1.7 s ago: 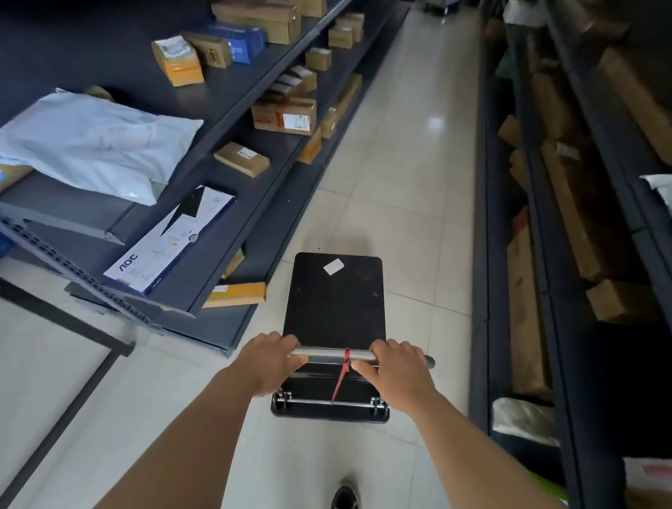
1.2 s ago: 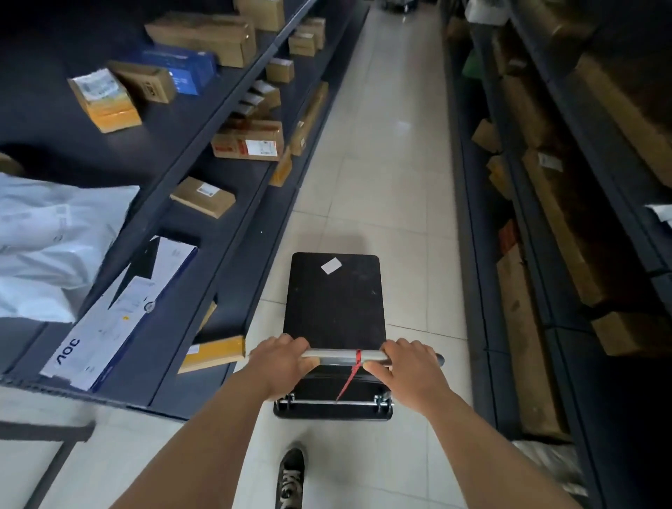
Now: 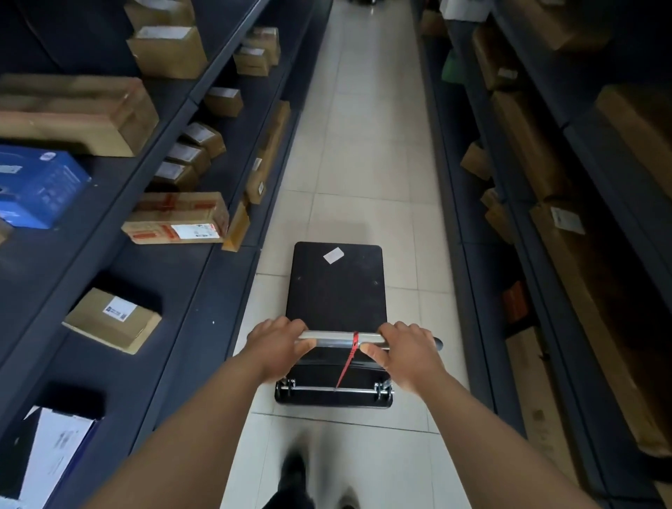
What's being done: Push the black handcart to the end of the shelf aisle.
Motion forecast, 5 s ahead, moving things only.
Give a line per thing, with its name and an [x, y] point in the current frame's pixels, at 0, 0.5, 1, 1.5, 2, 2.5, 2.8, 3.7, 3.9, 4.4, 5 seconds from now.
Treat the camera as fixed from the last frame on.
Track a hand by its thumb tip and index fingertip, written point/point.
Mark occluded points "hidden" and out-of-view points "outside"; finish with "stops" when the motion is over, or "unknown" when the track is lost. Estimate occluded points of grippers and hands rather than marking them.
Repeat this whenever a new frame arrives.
black handcart: [336, 318] [342, 207] [364, 131] [371, 84] [369, 51] [382, 23] [385, 11] outside outside outside outside
left hand: [310, 336]/[305, 333] [329, 220]/[325, 226] [352, 139]/[349, 147] [355, 86]/[351, 91] [359, 52]/[354, 57] [368, 25]/[363, 30] [376, 12]/[370, 18] outside outside outside outside
right hand: [364, 340]/[380, 340] [370, 225]/[383, 234] [385, 131]/[391, 151] [381, 90]/[388, 99] [381, 57]/[388, 67] [387, 29]/[395, 36] [394, 15]/[400, 22] outside outside outside outside

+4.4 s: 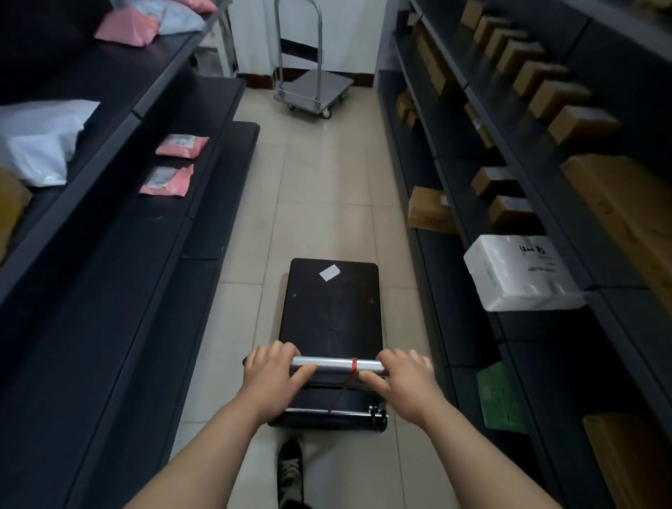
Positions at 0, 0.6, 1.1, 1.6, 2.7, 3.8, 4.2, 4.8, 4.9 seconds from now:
black handcart: [332, 337] [333, 210] [342, 142] [332, 97] [335, 45] [336, 25] [332, 20] [328, 17] [328, 16]
left hand: [311, 360]/[300, 361] [321, 220]/[311, 225] [329, 147]/[321, 153] [327, 100]/[320, 108] [327, 45]/[322, 50] [325, 24]/[322, 28] [326, 18]/[323, 25] stops
right hand: [362, 370]/[378, 369] [356, 226]/[368, 232] [358, 151]/[367, 158] [350, 105]/[358, 111] [345, 49]/[352, 57] [338, 27]/[344, 35] [339, 23]/[343, 30] [335, 19]/[338, 25] [334, 18]/[338, 23]

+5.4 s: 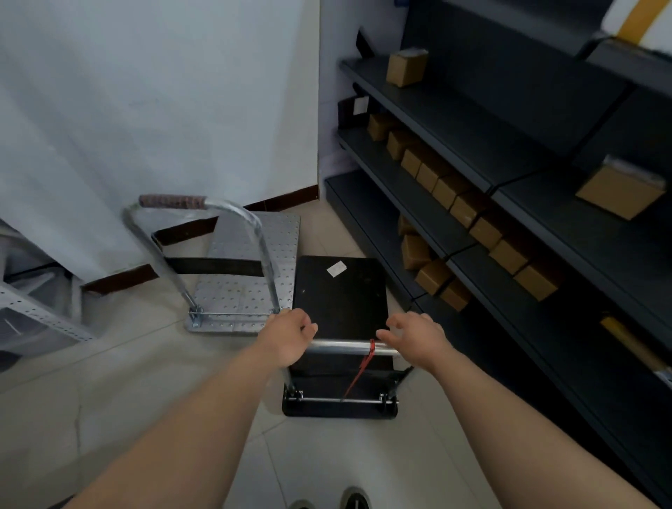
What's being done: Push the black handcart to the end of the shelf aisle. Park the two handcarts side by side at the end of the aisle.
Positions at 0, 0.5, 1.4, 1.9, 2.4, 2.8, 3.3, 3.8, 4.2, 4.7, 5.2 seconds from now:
silver handcart with striped grip: [245, 270] [245, 270] [208, 209] [193, 205] [189, 210] [185, 220] [174, 218] [161, 212] [153, 204] [154, 206] [160, 204]
left hand: [314, 322]/[308, 327] [239, 234]/[238, 245] [159, 192]/[146, 191] [164, 194]/[153, 195] [157, 214]/[146, 219] [156, 230]/[141, 237] [158, 223]/[141, 233] [140, 203]/[127, 213] [136, 192]/[124, 204] [134, 195]/[119, 203] [173, 172]/[158, 170]
right hand: [377, 328]/[385, 320] [306, 233]/[319, 226] [206, 191]/[216, 191] [193, 201]/[205, 208] [187, 218]/[200, 221] [189, 227]/[198, 228] [191, 216]/[198, 217] [174, 201]/[184, 202] [164, 189]/[178, 193] [167, 190]/[180, 184] [214, 179]/[230, 170]

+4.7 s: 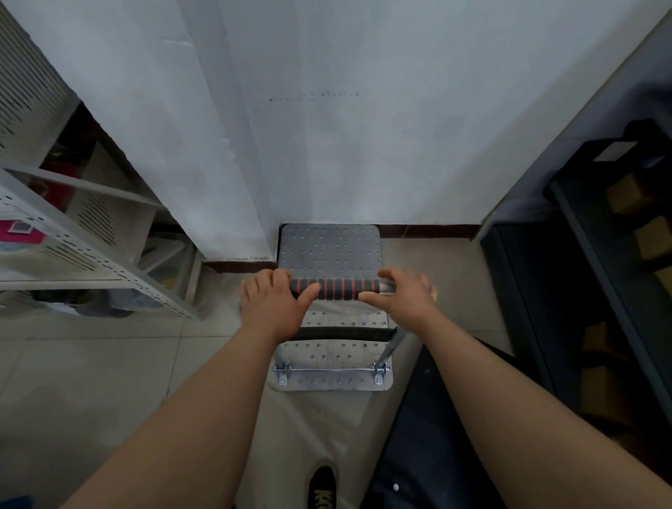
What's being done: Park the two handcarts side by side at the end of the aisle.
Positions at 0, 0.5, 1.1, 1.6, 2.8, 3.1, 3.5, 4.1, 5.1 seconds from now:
black handcart: [443, 441] [443, 441] [443, 441] outside outside outside outside [632, 348] [595, 317]
silver handcart with striped grip: [331, 304] [362, 357] [326, 306] stops
left hand: [313, 284]/[286, 277] [402, 313]/[373, 287] outside outside outside outside outside/[637, 480] [629, 365]/[593, 367] [587, 328]/[552, 304]
right hand: [359, 291]/[374, 272] [464, 345]/[483, 315] outside outside outside outside outside [671, 364]/[665, 367] [647, 327]/[635, 302]

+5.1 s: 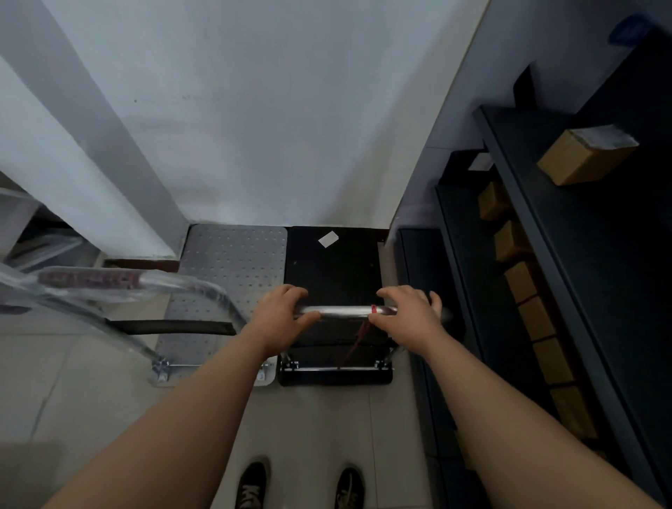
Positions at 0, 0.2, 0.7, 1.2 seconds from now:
black handcart: [335, 301] [315, 303] [282, 297] [279, 301]
silver handcart with striped grip: [223, 302] [223, 302] [173, 294] [164, 301]
left hand: [317, 310]/[307, 291] [255, 302]/[246, 275] [186, 290]/[178, 274] [179, 312]/[171, 305]
right hand: [369, 310]/[377, 289] [312, 316]/[320, 288] [271, 303]/[275, 301] [270, 302]/[273, 302]

